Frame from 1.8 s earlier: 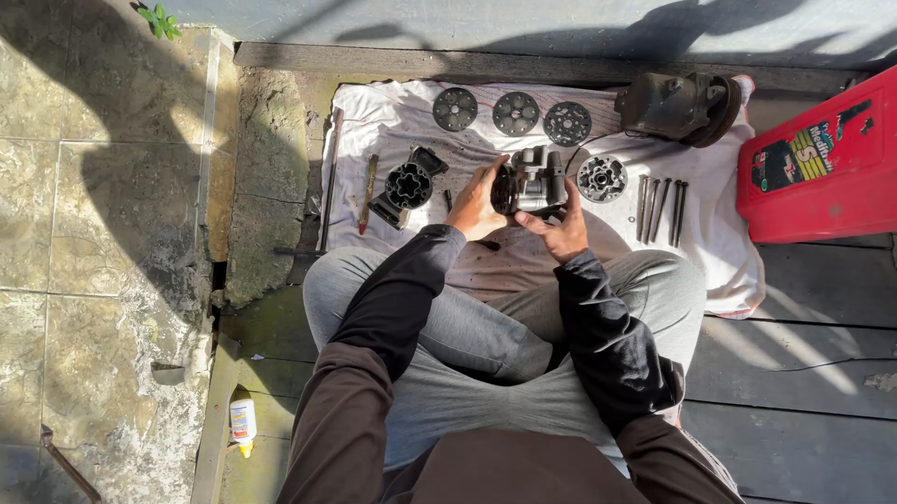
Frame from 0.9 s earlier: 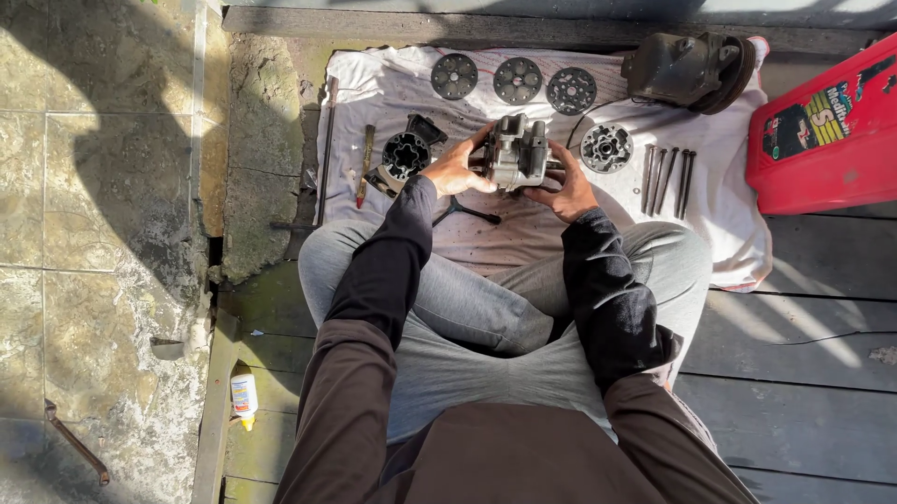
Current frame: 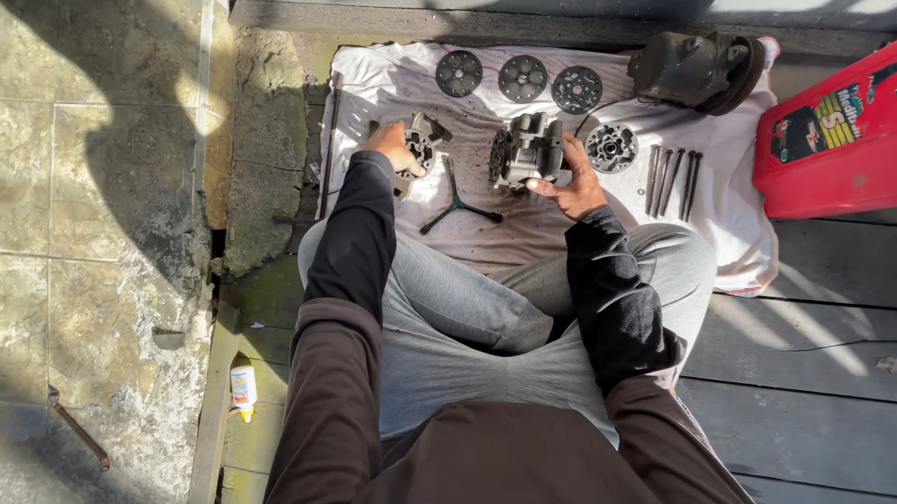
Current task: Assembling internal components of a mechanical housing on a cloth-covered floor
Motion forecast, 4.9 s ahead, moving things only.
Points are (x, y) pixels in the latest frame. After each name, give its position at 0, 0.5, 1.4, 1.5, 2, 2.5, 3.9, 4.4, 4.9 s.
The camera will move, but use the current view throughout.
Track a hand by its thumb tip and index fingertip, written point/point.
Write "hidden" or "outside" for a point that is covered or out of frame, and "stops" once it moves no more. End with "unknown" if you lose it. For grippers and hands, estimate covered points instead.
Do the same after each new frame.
round end cover with mounting brackets: (415, 150) (423, 163) (420, 90) (417, 91) (447, 124) (465, 141) (437, 122) (408, 143) (404, 147)
thin dark perforated gasket disc: (499, 155) (501, 155) (501, 154) (502, 154) (503, 153) (506, 154) (505, 152) (514, 152) (517, 154)
left hand: (422, 175)/(400, 129) (420, 166)/(414, 138) (424, 97)/(431, 92) (421, 96)/(429, 94) (446, 132)/(444, 97) (472, 164)/(451, 126) (442, 119)/(428, 108) (408, 123)/(410, 141) (390, 141)/(386, 136)
right hand: (525, 185)/(543, 136) (526, 183)/(545, 135) (529, 185)/(547, 134) (529, 186)/(546, 135) (531, 185)/(548, 134) (532, 181)/(551, 136) (533, 184)/(552, 134) (548, 183)/(558, 137) (553, 183)/(564, 139)

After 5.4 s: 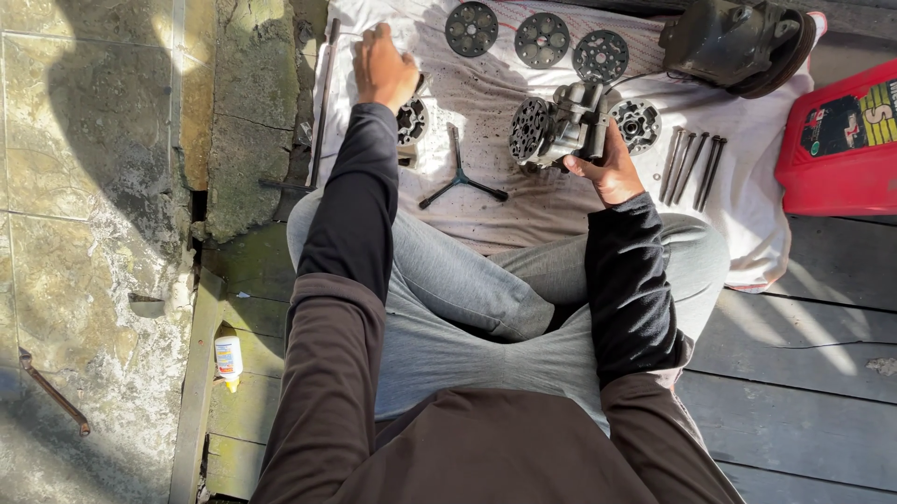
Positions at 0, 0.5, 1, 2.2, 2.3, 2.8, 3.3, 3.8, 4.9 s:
gray metal compressor body: (563, 126) (571, 136) (572, 138) (577, 136) (577, 136) (569, 136) (570, 136) (570, 136) (576, 149)
thin dark perforated gasket disc: (528, 129) (534, 130) (537, 129) (535, 137) (532, 138) (473, 112) (481, 130) (463, 154) (463, 154)
left hand: (401, 59)/(388, 32) (473, 70)/(458, 26) (506, 85)/(515, 44) (528, 174)/(532, 104) (526, 175)/(531, 103) (465, 147)/(472, 81) (459, 159)/(482, 103) (463, 178)/(473, 118) (480, 59)/(471, 12)
right hand: (566, 163)/(581, 113) (571, 175)/(587, 126) (574, 179)/(589, 126) (570, 176)/(585, 128) (570, 175)/(585, 127) (572, 174)/(586, 125) (573, 173)/(588, 121) (573, 174)/(589, 119) (582, 192)/(597, 134)

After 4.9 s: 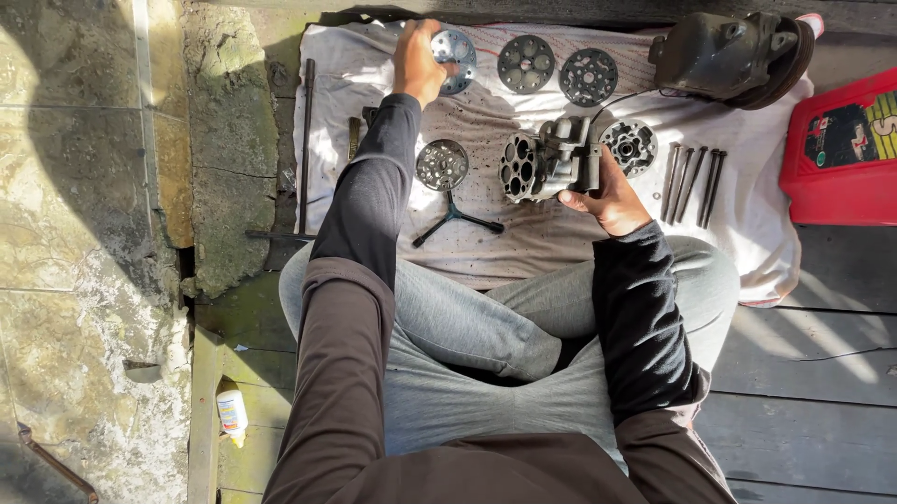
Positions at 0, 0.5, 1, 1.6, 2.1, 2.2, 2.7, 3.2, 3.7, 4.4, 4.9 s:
gray metal compressor body: (552, 160) (547, 158) (545, 162) (544, 159) (545, 161) (545, 162) (541, 156) (542, 151) (531, 149) (531, 151) (541, 156)
round steel valve plate: (450, 62) (433, 92) (447, 121) (456, 131) (457, 141) (451, 145) (490, 158) (503, 155) (497, 154) (494, 157) (487, 160)
left hand: (453, 70)/(440, 24) (414, 75)/(422, 68) (435, 128)/(422, 102) (446, 126)/(452, 116) (451, 138)/(447, 115) (445, 139)/(436, 118) (481, 147)/(489, 113) (491, 157)/(499, 118) (488, 162)/(489, 127) (487, 171)/(492, 132) (481, 167)/(479, 129)
right hand: (561, 202)/(571, 143) (553, 195)/(562, 145) (552, 197)/(563, 142) (552, 198)/(561, 142) (553, 198)/(564, 143) (551, 200)/(568, 139) (542, 199)/(562, 139) (559, 191)/(565, 131) (564, 166)/(564, 158) (567, 152)/(557, 177) (567, 165)/(565, 160)

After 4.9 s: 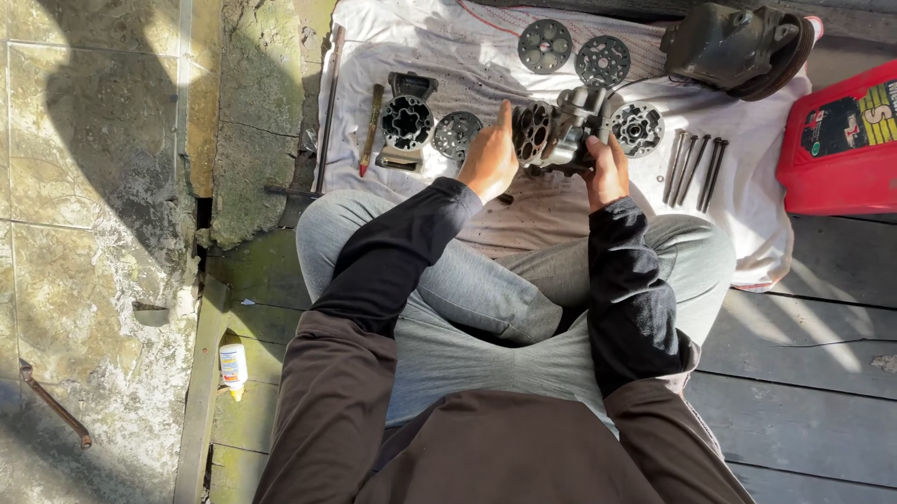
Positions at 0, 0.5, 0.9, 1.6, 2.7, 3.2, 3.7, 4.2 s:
round steel valve plate: (513, 132) (511, 125) (517, 119) (507, 111) (505, 100) (504, 100) (502, 98) (503, 112)
left hand: (505, 141)/(506, 103) (500, 121)/(500, 103) (510, 109)/(517, 110) (505, 107)/(501, 110) (473, 76)/(524, 79) (471, 70)/(527, 76) (481, 75)/(518, 79) (480, 93)/(522, 74)
right hand: (592, 139)/(590, 135) (614, 138)/(594, 132) (615, 137)/(596, 131) (603, 135)/(594, 134) stops

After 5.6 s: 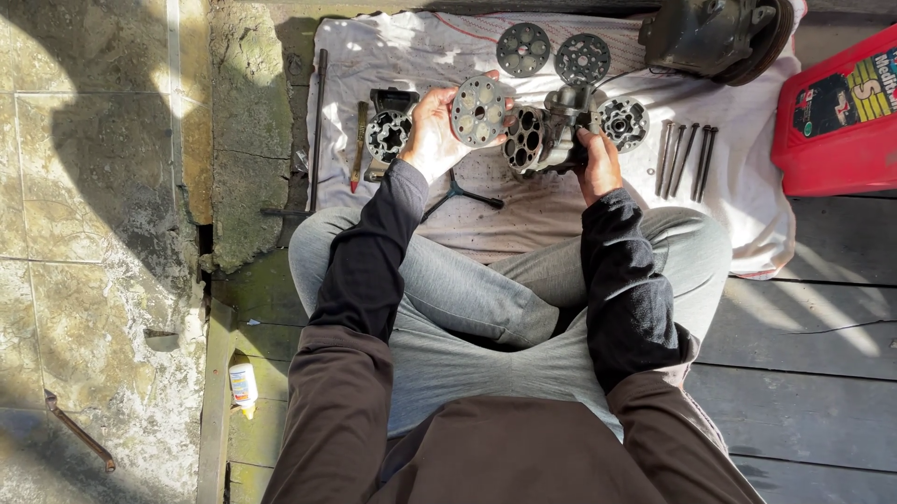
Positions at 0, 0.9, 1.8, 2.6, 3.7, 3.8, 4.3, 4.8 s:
round steel valve plate: (479, 112) (486, 134) (498, 136) (496, 139) (505, 143) stops
left hand: (452, 91)/(497, 72) (479, 120)/(503, 99) (498, 130)/(495, 102) (488, 130)/(487, 99) (510, 142)/(498, 111) (513, 140)/(495, 110) (524, 161)/(508, 104) (523, 184)/(507, 109)
right hand: (587, 134)/(582, 124) (579, 136)/(591, 130) (567, 137)/(565, 124) (554, 142)/(566, 122) (560, 144)/(558, 128) (562, 143)/(557, 130) (566, 142)/(560, 130) (570, 141)/(562, 130)

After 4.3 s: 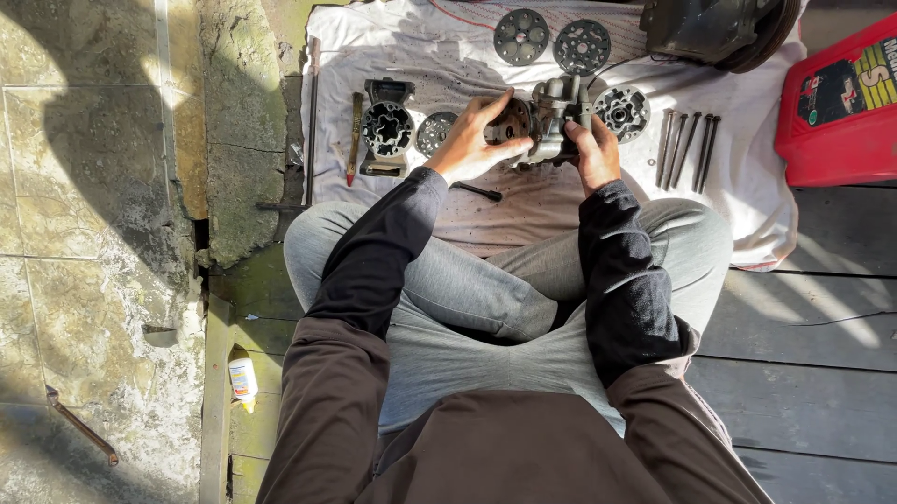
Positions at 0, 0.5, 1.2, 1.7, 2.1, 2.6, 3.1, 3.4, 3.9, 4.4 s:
gray metal compressor body: (549, 122) (553, 121) (555, 125) (566, 129) stops
round steel valve plate: (510, 127) (511, 128) (526, 134) (546, 145) (542, 148) (540, 149) (539, 148) stops
left hand: (530, 149)/(513, 90) (528, 172)/(512, 94) (542, 167)/(520, 96) (548, 186)/(535, 103) (535, 190)/(540, 104) (533, 191)/(542, 107) (530, 189)/(538, 109) (532, 188)/(540, 107) (530, 183)/(539, 106) (531, 177)/(536, 96)
right hand: (573, 128)/(567, 115) (577, 127)/(569, 115) (586, 124)/(562, 113) (602, 120)/(570, 105) stops

